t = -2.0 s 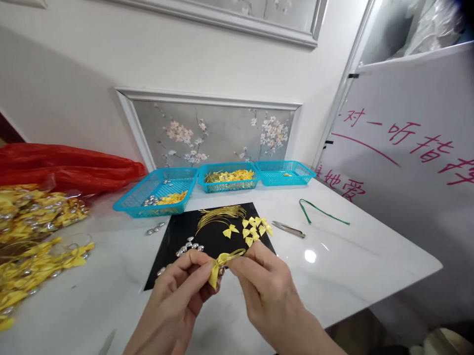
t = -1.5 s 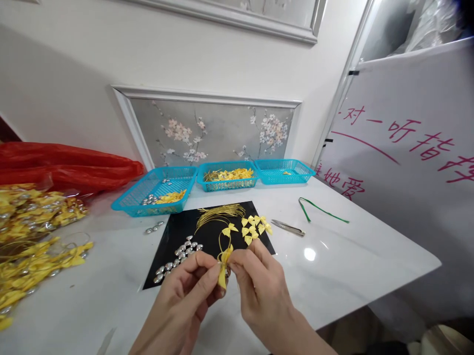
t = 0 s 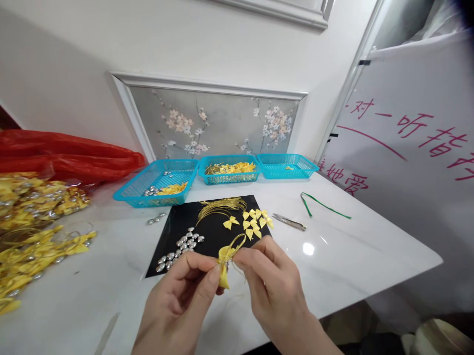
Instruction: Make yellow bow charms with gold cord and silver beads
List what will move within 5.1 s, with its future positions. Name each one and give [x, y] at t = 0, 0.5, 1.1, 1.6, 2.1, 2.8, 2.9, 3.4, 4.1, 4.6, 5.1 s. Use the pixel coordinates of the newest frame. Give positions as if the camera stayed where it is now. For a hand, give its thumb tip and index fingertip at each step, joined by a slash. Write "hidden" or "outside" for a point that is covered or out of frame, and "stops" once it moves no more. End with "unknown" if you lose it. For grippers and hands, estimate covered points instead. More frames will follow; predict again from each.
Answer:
yellow bow charm with gold loop and silver bead: [225, 261] [225, 262] [231, 263] [225, 273] [219, 270] [213, 284] [215, 284] [221, 291] [208, 283] [200, 295] [214, 302]
needle with gold thread: [233, 264] [235, 263] [241, 253] [245, 246] [233, 265] [224, 284] [225, 283] [232, 277] [280, 228] [269, 233] hidden
left hand: [223, 264]/[219, 275] [221, 266]/[218, 277] [234, 265]/[228, 278] [227, 272]/[226, 262] [220, 271]/[217, 276] [213, 293]/[212, 303] [212, 299]/[214, 302] [215, 299]/[214, 313] [206, 283]/[207, 284] [193, 304]/[177, 335] [203, 311]/[208, 299]
right hand: [250, 257]/[233, 264] [254, 258]/[232, 263] [242, 259]/[234, 263] [256, 243]/[245, 251] [238, 264]/[235, 274] [221, 291]/[216, 287] [214, 295]/[209, 294] [236, 268]/[238, 282] [293, 221]/[280, 219] [281, 207]/[272, 204] [228, 302]/[216, 306]

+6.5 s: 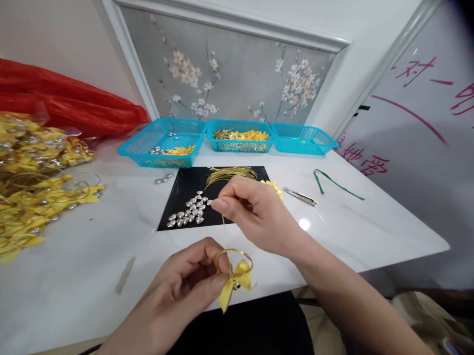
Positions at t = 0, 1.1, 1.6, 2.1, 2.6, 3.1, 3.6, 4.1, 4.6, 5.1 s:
yellow bow charm with gold loop and silver bead: [234, 280] [238, 280] [228, 267] [221, 259] [222, 260] [222, 259] [224, 259] [224, 260] [230, 260] [229, 258]
needle with gold thread: [220, 209] [232, 191] [242, 207] [241, 257] [238, 252] [238, 253] [238, 250] [239, 248] hidden hidden
left hand: [225, 270]/[223, 279] [228, 273]/[226, 284] [221, 258]/[220, 266] [216, 252]/[214, 261] [216, 254]/[214, 262] [215, 254]/[213, 262] [220, 256]/[218, 263] [220, 253]/[217, 263] [230, 257]/[224, 269] [230, 257]/[233, 263]
right hand: [210, 201]/[229, 218] [227, 173]/[234, 187] [240, 199]/[238, 205] [258, 255]/[236, 265] [254, 258]/[232, 262] [253, 260]/[234, 263] [248, 258]/[231, 263] [249, 260]/[232, 266] [251, 252]/[237, 256] [247, 248]/[235, 253]

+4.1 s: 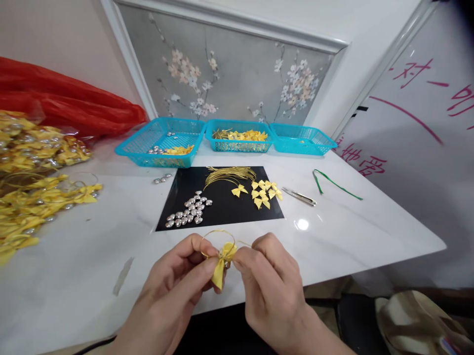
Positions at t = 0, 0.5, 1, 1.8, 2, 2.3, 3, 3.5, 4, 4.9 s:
yellow bow charm with gold loop and silver bead: [223, 260] [229, 260] [228, 258] [219, 256] [220, 255] [220, 253] [227, 248] [229, 249] [229, 243] [238, 233]
needle with gold thread: [238, 248] hidden hidden [230, 257] [231, 259] [251, 247] [230, 235] [226, 220] [233, 219] [242, 205]
left hand: [219, 254]/[216, 264] [229, 258]/[223, 270] [230, 257]/[232, 264] [225, 265]/[221, 253] [223, 265]/[219, 252] [223, 264]/[217, 253] [229, 245]/[229, 245] [231, 248]/[231, 254] [229, 241]/[231, 242] [245, 233]/[239, 232]
right hand: [249, 260]/[231, 266] [250, 252]/[236, 257] [247, 248]/[235, 254] [243, 254]/[230, 261] [243, 254]/[230, 263] [261, 244]/[254, 250] [238, 232]/[230, 247] [235, 235]/[238, 243] [236, 218]/[234, 224] [246, 218]/[244, 233]

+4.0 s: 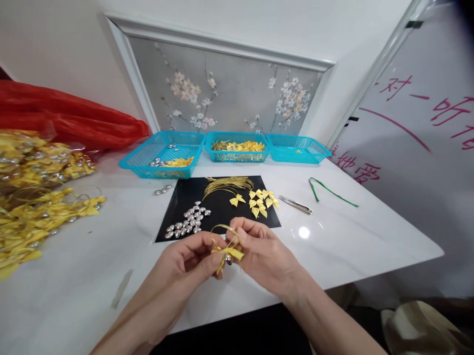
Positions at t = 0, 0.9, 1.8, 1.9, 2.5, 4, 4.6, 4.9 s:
yellow bow charm with gold loop and silver bead: [227, 252] [236, 243] outside outside outside outside hidden outside
needle with gold thread: [231, 229] [240, 216] [238, 321] [229, 309] [230, 300] [244, 346] hidden hidden
left hand: [228, 250]/[230, 252] [243, 243]/[238, 241] outside/[231, 332] outside/[227, 334] outside/[217, 328] outside outside unknown
right hand: [233, 229]/[233, 234] [244, 228]/[242, 243] [239, 342]/[242, 299] [227, 327]/[238, 293] [233, 308]/[225, 292] unknown

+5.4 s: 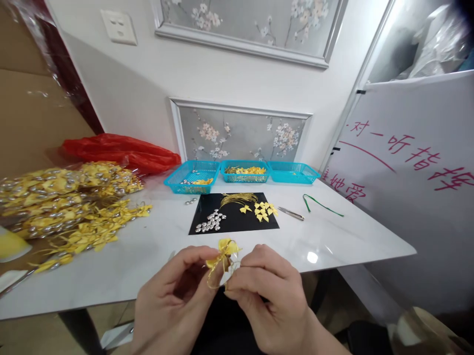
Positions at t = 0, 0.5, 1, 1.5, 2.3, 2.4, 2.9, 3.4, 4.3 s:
yellow bow charm with gold loop and silver bead: [224, 253] [218, 253] [220, 252] [220, 249] [224, 257] [226, 256] [219, 263] [212, 270] [211, 279]
needle with gold thread: [222, 286] [218, 285] [218, 281] [215, 284] [238, 253] [241, 262] [219, 250] [272, 211] [272, 227]
left hand: [222, 266]/[218, 260] [216, 271]/[215, 252] [215, 269]/[215, 269] [213, 273]/[219, 267] [209, 259]/[213, 255] [218, 262]/[217, 256] [216, 249]/[217, 256] [206, 248]/[200, 275] [210, 246]/[208, 278]
right hand: [238, 279]/[226, 296] [228, 286]/[217, 301] [230, 283]/[220, 292] [224, 288]/[214, 301] [248, 251]/[233, 244] [242, 241]/[233, 225] [225, 253]/[214, 260] [284, 211]/[278, 210] [282, 224]/[273, 221]

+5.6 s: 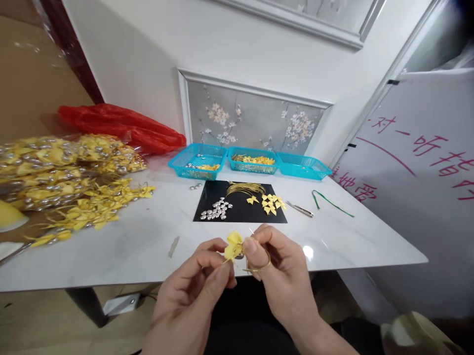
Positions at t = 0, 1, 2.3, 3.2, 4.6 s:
yellow bow charm with gold loop and silver bead: [236, 248] [251, 225] [265, 237] [223, 228] [248, 233]
needle with gold thread: [251, 232] [274, 213] hidden [301, 237] [265, 238]
left hand: [228, 262]/[226, 286] [246, 218]/[244, 225] [264, 237]/[259, 240] [238, 229]/[219, 223] [258, 238]/[248, 225]
right hand: [245, 242]/[252, 264] [267, 233]/[265, 223] [273, 231]/[265, 236] [312, 255]/[299, 239] [262, 227]/[262, 245]

